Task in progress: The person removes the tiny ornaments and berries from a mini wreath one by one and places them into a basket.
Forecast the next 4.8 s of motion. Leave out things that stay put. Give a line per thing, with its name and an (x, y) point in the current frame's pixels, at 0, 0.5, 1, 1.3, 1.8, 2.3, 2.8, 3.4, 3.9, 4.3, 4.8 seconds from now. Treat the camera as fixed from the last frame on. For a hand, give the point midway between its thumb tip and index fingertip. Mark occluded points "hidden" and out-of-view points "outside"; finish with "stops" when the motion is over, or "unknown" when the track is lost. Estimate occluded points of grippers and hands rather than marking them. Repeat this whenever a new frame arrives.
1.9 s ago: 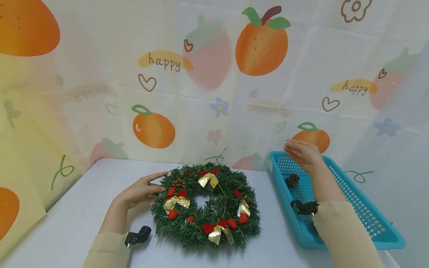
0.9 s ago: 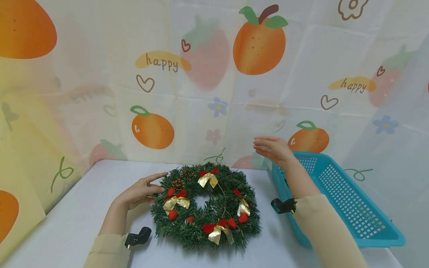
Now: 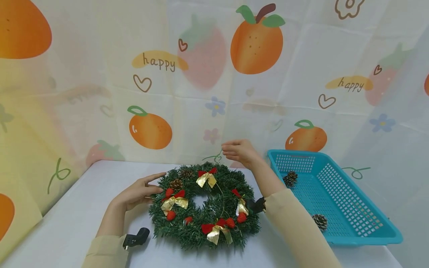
small dark pine cone: (186, 173) (186, 173) (186, 173) (186, 173) (186, 173) (186, 173) (185, 174) (185, 174) (185, 173) (188, 168) (192, 162)
right hand: (219, 146) (205, 152) (194, 157) (189, 162) (186, 167) (185, 170) (184, 172) (185, 172) (186, 170) (188, 165) (193, 159)

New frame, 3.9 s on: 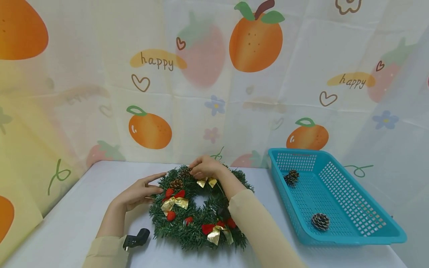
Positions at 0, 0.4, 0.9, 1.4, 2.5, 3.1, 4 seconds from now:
small dark pine cone: (185, 173) (187, 168) (192, 161) (200, 157) (221, 148) (233, 148) (259, 144)
right hand: (186, 170) (188, 165) (193, 159) (201, 155) (222, 146) (234, 145) (260, 143)

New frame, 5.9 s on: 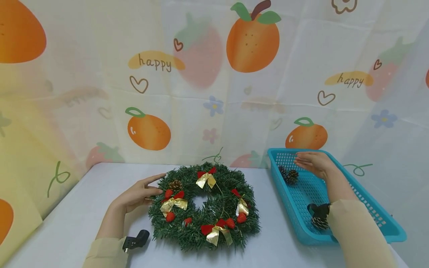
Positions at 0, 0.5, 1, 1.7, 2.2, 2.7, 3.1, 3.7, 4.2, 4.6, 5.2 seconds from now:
right hand: (293, 153) (292, 151) (290, 149) (284, 143) (272, 140) (256, 143) (244, 145) (225, 147) (206, 150) (195, 156) (181, 164)

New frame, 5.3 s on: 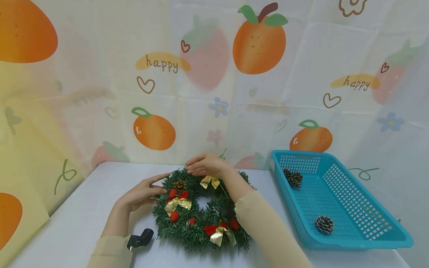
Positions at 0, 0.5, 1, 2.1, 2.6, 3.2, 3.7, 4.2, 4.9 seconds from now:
small golden-brown pine cone: (180, 186) (180, 186) (180, 186) (180, 186) (180, 184) (182, 180) (184, 176) (189, 169) (201, 163)
right hand: (184, 165) (179, 172) (178, 179) (177, 183) (178, 179) (181, 174) (183, 169) (188, 163) (200, 157)

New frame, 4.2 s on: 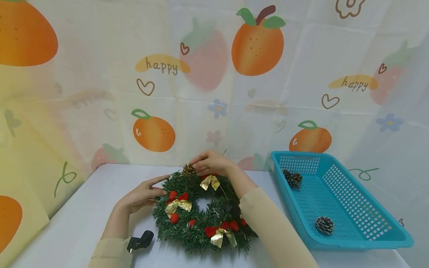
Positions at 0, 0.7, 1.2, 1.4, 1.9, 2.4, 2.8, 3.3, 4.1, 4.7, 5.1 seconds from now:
small golden-brown pine cone: (189, 170) (200, 164) (212, 160) (217, 159) (232, 156) (248, 153) (262, 150) (277, 150) (291, 158) (295, 163) (296, 179)
right hand: (188, 165) (200, 158) (211, 155) (218, 153) (232, 152) (249, 149) (262, 147) (277, 146) (292, 154) (295, 159) (294, 159)

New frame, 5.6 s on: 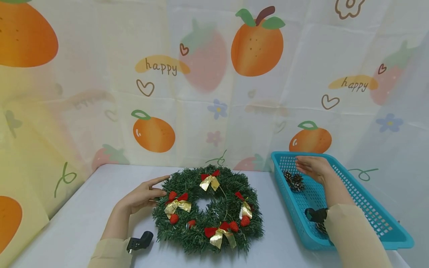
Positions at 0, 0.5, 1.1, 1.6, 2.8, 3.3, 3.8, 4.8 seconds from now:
right hand: (290, 157) (291, 153) (289, 148) (283, 146) (263, 149) (255, 160) (249, 175) (244, 198)

